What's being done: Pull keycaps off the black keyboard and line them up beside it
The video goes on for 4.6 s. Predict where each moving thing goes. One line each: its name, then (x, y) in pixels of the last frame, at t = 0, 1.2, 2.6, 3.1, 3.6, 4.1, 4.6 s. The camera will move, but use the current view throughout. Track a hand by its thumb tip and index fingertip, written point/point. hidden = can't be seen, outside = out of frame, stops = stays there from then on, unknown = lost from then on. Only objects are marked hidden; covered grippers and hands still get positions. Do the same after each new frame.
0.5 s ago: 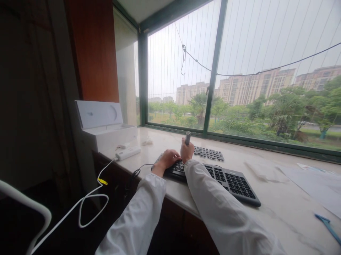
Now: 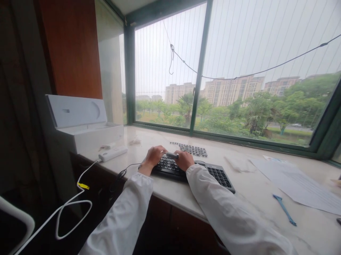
small black keycap: hidden hidden (169, 155) (170, 155) (171, 154) (169, 147) (166, 142)
left hand: (166, 152)/(167, 153) (166, 155)/(169, 155) (168, 156)/(169, 155) (171, 158)/(170, 154) (169, 156)/(168, 155) (168, 148)/(166, 145) (165, 142)/(165, 142)
right hand: (175, 156)/(174, 156) (175, 160)/(173, 157) (173, 154)/(175, 158) (174, 154)/(175, 157) (176, 156)/(175, 157) (184, 158)/(182, 156) (185, 160)/(184, 157)

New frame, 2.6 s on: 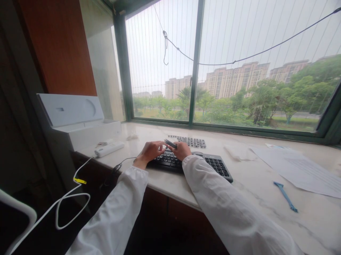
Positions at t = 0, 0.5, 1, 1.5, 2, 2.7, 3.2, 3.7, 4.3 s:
dark gray keycap puller tool: (171, 145) (172, 144) (173, 146) (175, 147) (176, 149) (176, 150) (176, 150) (177, 148) (191, 137)
small black keycap: (165, 147) (165, 147) (166, 146) (163, 139) (163, 136) (167, 135) stops
left hand: (164, 148)/(164, 148) (166, 150)/(166, 146) (164, 149)/(164, 147) (164, 140)/(162, 138) (163, 136)/(162, 136) (167, 135)/(167, 135) (168, 136)/(167, 135) (166, 130)/(166, 129) (173, 148)/(173, 146)
right hand: (169, 146)/(172, 150) (170, 147)/(172, 149) (172, 148)/(172, 149) (181, 149)/(179, 148) (182, 152)/(181, 149) (181, 152)/(180, 150) (180, 152)/(180, 150) (182, 149)/(181, 149) (186, 131)/(178, 137)

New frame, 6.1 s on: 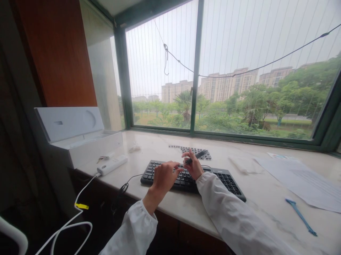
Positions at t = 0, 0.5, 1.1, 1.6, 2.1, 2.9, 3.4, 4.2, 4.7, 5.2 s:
dark gray keycap puller tool: (197, 157) (198, 156) (181, 147) (181, 148) (177, 148) (167, 148) (193, 156) (187, 170) (187, 165) (188, 162)
left hand: (182, 170)/(180, 165) (163, 168)/(162, 166) (166, 164)/(168, 164) (165, 163)/(168, 165) (165, 164)/(168, 165) (165, 164)/(166, 164) (168, 164)/(168, 163) (175, 163)/(176, 164) (180, 161)/(182, 163) (185, 160)/(184, 158)
right hand: (190, 149)/(184, 157) (191, 149)/(187, 160) (173, 144)/(178, 153) (174, 146)/(178, 153) (170, 146)/(174, 154) (161, 146)/(165, 155) (190, 156)/(191, 157) (185, 168)/(183, 165) (187, 166)/(184, 164) (189, 163)/(186, 161)

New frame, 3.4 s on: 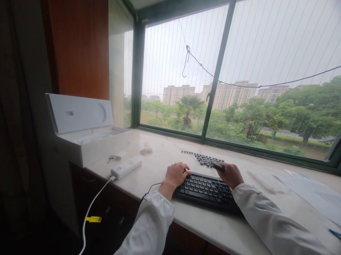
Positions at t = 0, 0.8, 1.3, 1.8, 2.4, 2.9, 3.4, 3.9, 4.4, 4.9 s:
dark gray keycap puller tool: (218, 167) (214, 182) (214, 177) (215, 173) (222, 171) (228, 169) (227, 168) (225, 167) (214, 174) (213, 180)
small black keycap: hidden hidden (206, 175) (209, 170) (215, 171) (218, 170) (218, 169) (216, 170) (191, 157) (181, 151)
left hand: (191, 173)/(190, 171) (205, 174)/(204, 175) (211, 173)/(211, 174) (217, 172)/(211, 169) (219, 173)/(214, 169) (222, 172)/(213, 165) (222, 172)/(214, 168) (221, 173)/(216, 166) (192, 159)/(192, 157) (180, 152)/(181, 151)
right hand: (215, 166)/(214, 168) (212, 180)/(209, 176) (215, 179)/(211, 175) (216, 175)/(212, 172) (217, 171)/(214, 174) (221, 173)/(213, 171) (219, 171)/(212, 167) (217, 171)/(211, 167) (218, 176)/(213, 171) (221, 180)/(215, 176)

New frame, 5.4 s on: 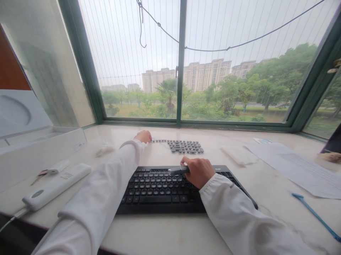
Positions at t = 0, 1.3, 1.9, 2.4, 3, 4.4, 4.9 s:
dark gray keycap puller tool: (180, 171) (182, 163) (184, 162) (190, 159) (169, 146) hidden (158, 148)
left hand: (150, 143)/(151, 141) (152, 153)/(152, 155) (145, 172)/(146, 172) (145, 171)/(147, 172) stops
right hand: (187, 168)/(184, 166) (186, 164)/(186, 163) (185, 164)/(184, 162) (176, 153)/(179, 164) (163, 141)/(162, 149) unknown

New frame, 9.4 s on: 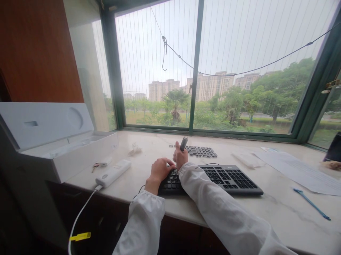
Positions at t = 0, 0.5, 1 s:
dark gray keycap puller tool: (183, 145) (205, 135) (212, 158)
right hand: (177, 143)/(177, 153) (197, 131)/(197, 142) (207, 155)/(208, 159)

